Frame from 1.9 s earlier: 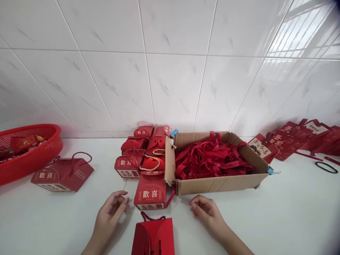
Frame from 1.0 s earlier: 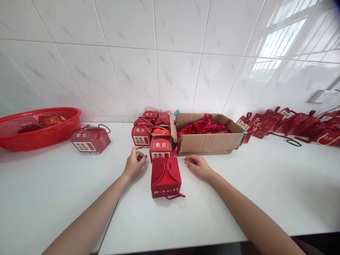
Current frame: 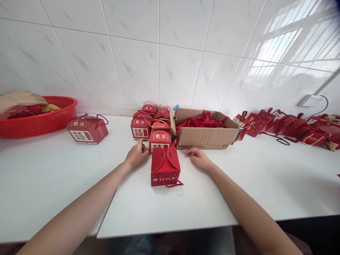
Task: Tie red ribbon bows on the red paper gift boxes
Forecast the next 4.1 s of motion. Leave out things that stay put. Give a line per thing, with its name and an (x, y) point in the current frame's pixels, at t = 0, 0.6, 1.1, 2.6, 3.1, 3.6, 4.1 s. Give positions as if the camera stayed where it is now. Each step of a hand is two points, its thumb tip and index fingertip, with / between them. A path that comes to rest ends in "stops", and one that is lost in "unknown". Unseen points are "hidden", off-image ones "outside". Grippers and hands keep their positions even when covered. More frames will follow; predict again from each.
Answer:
red satin ribbon: hidden hidden hidden (210, 113) (203, 128) (197, 142) (191, 155)
left hand: (147, 151)/(148, 142) (149, 151)/(150, 147) (148, 151)/(149, 150) (150, 154)/(153, 152) (149, 152)/(151, 151) (150, 133)/(147, 137) (161, 164)/(153, 163)
right hand: (192, 158)/(186, 156) (189, 154)/(186, 154) (184, 155)/(182, 155) (217, 114)/(216, 112) unknown

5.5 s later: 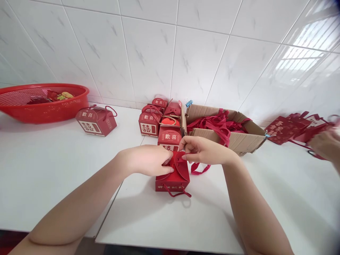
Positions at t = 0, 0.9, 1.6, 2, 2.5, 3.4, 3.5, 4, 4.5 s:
red paper gift box with slotted flaps and cord handle: (172, 174) (172, 175) (172, 174) (172, 175) (172, 175) (179, 176) stops
red satin ribbon: (199, 170) (197, 171) (198, 169) (198, 169) (198, 169) (203, 163) (204, 163) (204, 161) (199, 167)
left hand: (170, 169)/(160, 168) (173, 166)/(165, 166) (174, 157)/(168, 162) (175, 158)/(171, 164) (176, 157)/(170, 160) (179, 129)/(179, 135) (180, 131)/(180, 137) (177, 172)/(169, 159) (167, 158)/(168, 152)
right hand: (186, 158)/(183, 154) (182, 161)/(182, 156) (184, 160)/(184, 154) (184, 161)/(185, 154) (185, 158)/(183, 154) (194, 137)/(181, 145) (193, 136)/(187, 145) (194, 137)/(193, 145) (180, 145)/(187, 153)

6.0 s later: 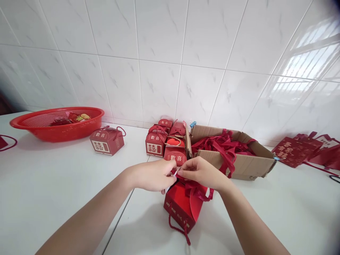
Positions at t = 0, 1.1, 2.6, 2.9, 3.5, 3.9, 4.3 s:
red satin ribbon: (201, 193) (196, 188) (201, 192) (195, 187) (189, 181) (187, 179) (189, 171)
left hand: (176, 180)/(170, 179) (166, 134)/(165, 140) (151, 98)/(155, 106) (162, 109)/(164, 106) (161, 113)/(164, 107) (164, 116)/(168, 108) (167, 119)/(170, 107)
right hand: (179, 173)/(183, 182) (179, 168)/(181, 173) (201, 169)/(211, 189) (198, 179)/(204, 194) (193, 167)/(191, 178) (183, 168)/(195, 179) (196, 154)/(195, 156)

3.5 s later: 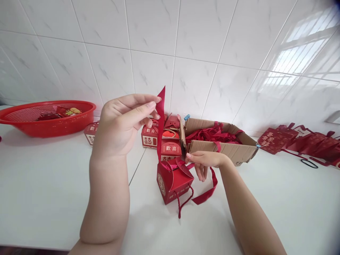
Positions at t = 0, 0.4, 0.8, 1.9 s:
red satin ribbon: (182, 166) (180, 164) (181, 157) (199, 169)
left hand: (156, 106)/(158, 101) (158, 109)/(162, 102) (162, 112)/(164, 101) (178, 118)/(176, 107)
right hand: (186, 156)/(184, 166) (176, 157)/(187, 166) (188, 144)/(187, 145) (249, 121)/(240, 122)

